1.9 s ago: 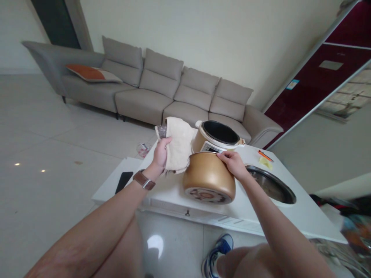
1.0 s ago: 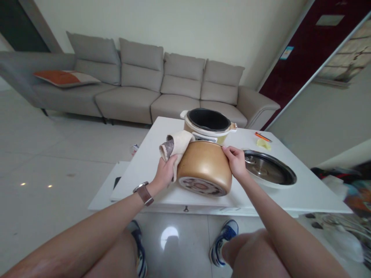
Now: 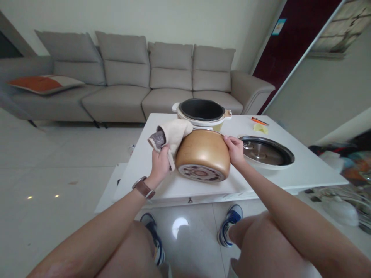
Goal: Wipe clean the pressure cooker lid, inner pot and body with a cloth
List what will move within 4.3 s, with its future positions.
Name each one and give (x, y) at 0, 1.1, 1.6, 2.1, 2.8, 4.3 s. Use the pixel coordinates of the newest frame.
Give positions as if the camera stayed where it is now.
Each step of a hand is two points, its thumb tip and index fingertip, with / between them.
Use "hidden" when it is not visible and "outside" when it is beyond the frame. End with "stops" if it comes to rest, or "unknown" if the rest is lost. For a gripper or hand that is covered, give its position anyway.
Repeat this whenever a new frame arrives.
golden inner pot: (203, 155) (204, 154) (208, 158) (205, 157) (211, 165) (199, 155)
beige patterned cloth: (170, 137) (172, 142) (187, 140) (179, 138) (195, 149) (174, 135)
left hand: (169, 143)/(171, 140) (174, 143)/(177, 140) (186, 156)/(185, 148) (178, 146)/(179, 142) (193, 167)/(192, 151) (174, 146)/(174, 143)

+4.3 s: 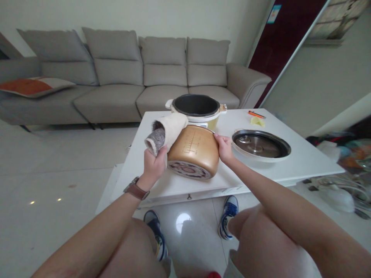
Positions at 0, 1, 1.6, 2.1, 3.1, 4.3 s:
beige patterned cloth: (166, 133) (160, 142) (174, 136) (161, 149) hidden (157, 144)
left hand: (166, 144)/(167, 141) (161, 144)/(165, 145) (176, 149)/(173, 142) (161, 147)/(166, 147) unknown

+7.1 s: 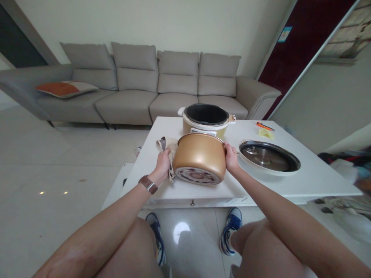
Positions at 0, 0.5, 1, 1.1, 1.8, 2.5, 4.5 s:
beige patterned cloth: (168, 150) (172, 139) (180, 139) (179, 139) (170, 147) (179, 138) (167, 148)
left hand: (170, 149)/(174, 150) (174, 146)/(175, 139) (182, 147)/(182, 140) (181, 147)/(182, 140) (173, 147)/(176, 144) (180, 146)/(180, 138) (169, 149)/(172, 147)
right hand: (225, 140)/(226, 153) (225, 143)/(219, 150) (222, 138)/(223, 149) (221, 138)/(222, 149) (223, 139)/(223, 151) (222, 140)/(223, 152) (226, 142)/(223, 155)

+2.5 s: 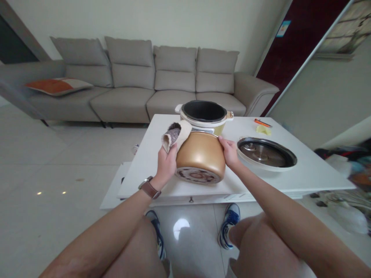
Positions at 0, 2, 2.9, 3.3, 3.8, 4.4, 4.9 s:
golden inner pot: (200, 157) (198, 157) (213, 167) (213, 167) (201, 159) (200, 158) (213, 168)
beige patterned cloth: (176, 135) (164, 145) (192, 147) (193, 147) (180, 140) (166, 144) (192, 151)
left hand: (176, 143)/(177, 135) (166, 146)/(169, 145) (198, 169)/(200, 157) (200, 166)/(200, 147) (178, 149)/(177, 143) (169, 148)/(171, 146) (195, 168)/(198, 153)

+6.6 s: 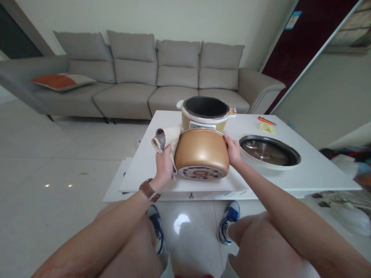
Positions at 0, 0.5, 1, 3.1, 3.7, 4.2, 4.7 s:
golden inner pot: (202, 154) (210, 161) (198, 155) hidden (205, 160) (199, 154) (199, 154)
beige patterned cloth: (167, 141) (189, 143) (163, 140) (167, 137) (186, 139) (170, 132) (162, 140)
left hand: (171, 144)/(173, 142) (189, 161)/(192, 145) (166, 143)/(168, 141) (170, 143)/(170, 138) (182, 152)/(182, 140) (167, 139)/(168, 133) (165, 142)/(169, 141)

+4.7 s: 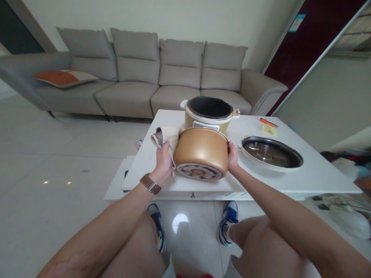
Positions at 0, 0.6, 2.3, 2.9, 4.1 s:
golden inner pot: (203, 154) (203, 153) (194, 152) (203, 159) (203, 150)
beige patterned cloth: (166, 139) (172, 135) (160, 144) (187, 138) (165, 141)
left hand: (169, 141)/(172, 140) (174, 140)/(176, 135) (163, 141)/(166, 141) (184, 151)/(186, 138) (167, 139)/(170, 137)

